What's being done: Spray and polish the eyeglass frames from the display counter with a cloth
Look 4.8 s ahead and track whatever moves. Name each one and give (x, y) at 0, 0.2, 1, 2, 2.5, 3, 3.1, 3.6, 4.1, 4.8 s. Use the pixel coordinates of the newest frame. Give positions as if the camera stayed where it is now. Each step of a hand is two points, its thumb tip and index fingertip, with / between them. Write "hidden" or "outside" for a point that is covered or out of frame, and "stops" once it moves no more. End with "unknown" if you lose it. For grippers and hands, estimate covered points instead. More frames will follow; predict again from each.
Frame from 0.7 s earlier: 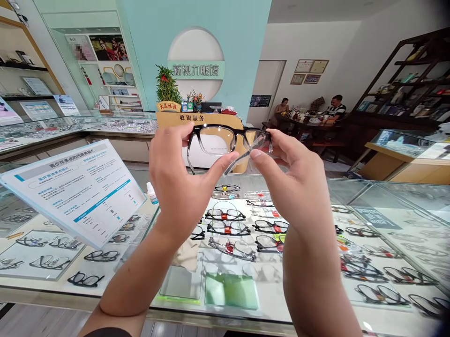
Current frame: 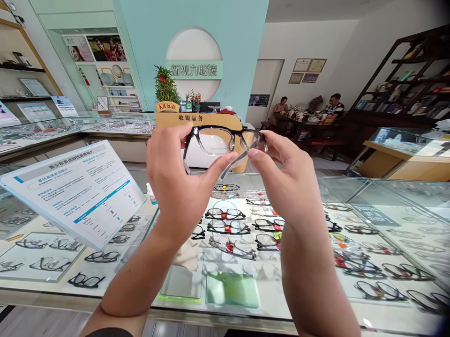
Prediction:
black and clear eyeglasses: (226, 139) (225, 139) (220, 128) (226, 125) (231, 129) (237, 130) (237, 131) (239, 133) (246, 137) (232, 145)
left hand: (236, 153)/(198, 130) (236, 153)/(198, 129) (215, 142)/(185, 117) (219, 148)/(184, 109) (230, 154)/(184, 111) (234, 158)/(183, 111) (235, 157)/(184, 110) (233, 159)/(185, 107) (242, 165)/(197, 114) (229, 158)/(200, 107)
right hand: (251, 150)/(245, 144) (249, 150)/(243, 143) (241, 148)/(253, 114) (282, 140)/(280, 108) (283, 129)/(273, 106) (300, 131)/(290, 114) (297, 131)/(285, 112) (298, 131)/(284, 118) (305, 132)/(292, 120) (272, 137)/(259, 126)

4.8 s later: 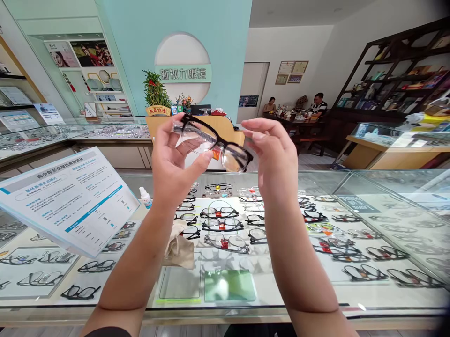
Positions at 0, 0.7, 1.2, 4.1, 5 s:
left hand: (214, 157)/(185, 112) (210, 150)/(190, 122) (222, 151)/(218, 157) (215, 156)/(215, 146) (226, 157)/(220, 143)
right hand: (252, 136)/(241, 127) (226, 146)/(224, 154) (221, 154)/(216, 155) (226, 155)/(224, 150) (222, 160)/(227, 151)

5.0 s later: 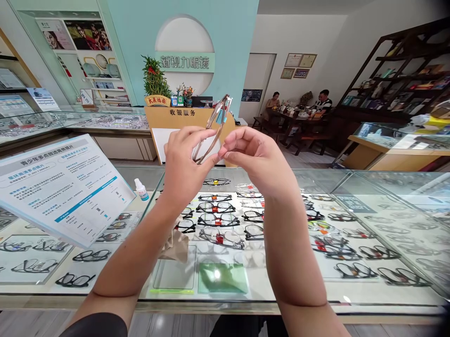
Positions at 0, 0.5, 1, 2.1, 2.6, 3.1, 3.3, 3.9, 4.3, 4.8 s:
translucent brown eyeglasses with blue tag: (212, 129) (219, 132) (223, 127) (216, 137) (216, 136) (215, 136) (213, 139) (216, 142) (216, 143) (196, 127)
left hand: (224, 150)/(219, 134) (222, 155)/(226, 138) (219, 148)/(213, 139) (222, 138)/(215, 145) (222, 140)/(216, 143) (216, 139)/(210, 146) (215, 140)/(207, 150) (217, 144)/(211, 152) (220, 144)/(214, 153) (203, 127)/(196, 138)
right hand: (220, 153)/(226, 143) (217, 144)/(228, 140) (220, 144)/(224, 148) (214, 141)/(214, 147) (216, 139)/(214, 145) (218, 136)/(215, 145) (230, 133)/(227, 138) (225, 140)/(240, 113) (238, 145)/(239, 111) (241, 150)/(229, 133)

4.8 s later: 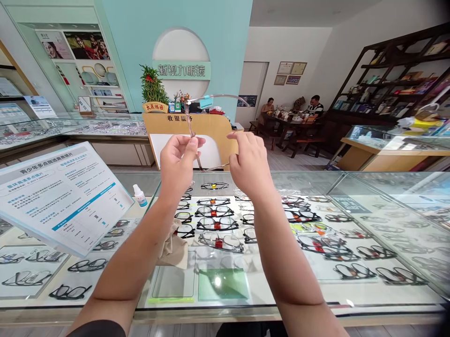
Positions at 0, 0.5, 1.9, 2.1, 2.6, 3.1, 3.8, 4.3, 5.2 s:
translucent brown eyeglasses with blue tag: (194, 134) (198, 138) (216, 139) (214, 143) (231, 169) (199, 191) (198, 194) (194, 195) (191, 197)
left hand: (201, 134)/(194, 144) (206, 136)/(197, 147) (221, 152)/(216, 155) (214, 150)/(214, 154) (231, 166)/(226, 176) (187, 192)/(182, 193) (187, 191)/(181, 192) (187, 192)/(180, 190) (182, 192)/(178, 188)
right hand: (237, 154)/(225, 139) (223, 154)/(209, 136) (208, 157)/(207, 160) (205, 158)/(203, 162) (223, 175)/(226, 179) (191, 201)/(195, 204) (190, 203)/(193, 206) (186, 205)/(189, 209) (182, 212)/(184, 215)

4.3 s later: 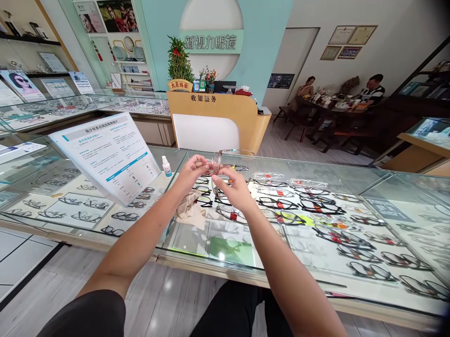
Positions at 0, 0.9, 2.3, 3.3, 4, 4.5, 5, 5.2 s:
translucent brown eyeglasses with blue tag: (217, 168) (215, 170) (234, 164) (217, 172) (233, 164) stops
small white spray bottle with blue label: (167, 166) (167, 166) (166, 161) (204, 172) (212, 172) (169, 157) (170, 159) (171, 160)
left hand: (211, 165)/(204, 164) (207, 165)/(203, 161) (174, 158)/(171, 158) (207, 162)/(207, 174) (214, 171)/(209, 180) (177, 162)/(174, 158) (178, 165)/(169, 155) (184, 158)/(179, 151)
right hand: (211, 175)/(212, 180) (208, 179)/(208, 184) (221, 168)/(225, 178) (211, 175)/(209, 184) (228, 162)/(219, 170) stops

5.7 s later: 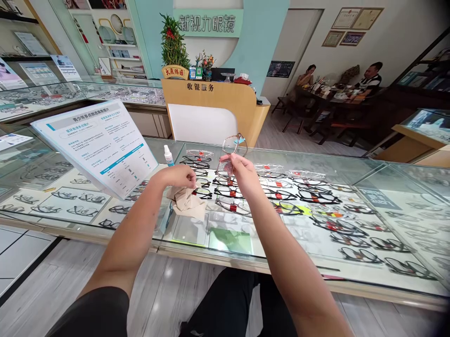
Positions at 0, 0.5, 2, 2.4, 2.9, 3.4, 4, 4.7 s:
translucent brown eyeglasses with blue tag: (233, 154) (230, 155) (211, 169) (212, 169) stops
beige cleaning cloth: (188, 202) (193, 185) (209, 178) (216, 175) (218, 176) (222, 172) (220, 172) (209, 175)
left hand: (194, 189)/(190, 186) (193, 151)/(189, 151) (213, 152)/(216, 156) (216, 156)/(201, 155) (215, 158)/(208, 152) (217, 161)/(212, 162) (217, 159)/(218, 160) (219, 164)/(219, 159)
right hand: (230, 153)/(220, 161) (228, 154)/(219, 162) (209, 166)/(203, 178) (211, 165)/(204, 177) (215, 162)/(207, 174) (213, 164)/(205, 175) (212, 165)/(210, 176) (216, 167)/(215, 170)

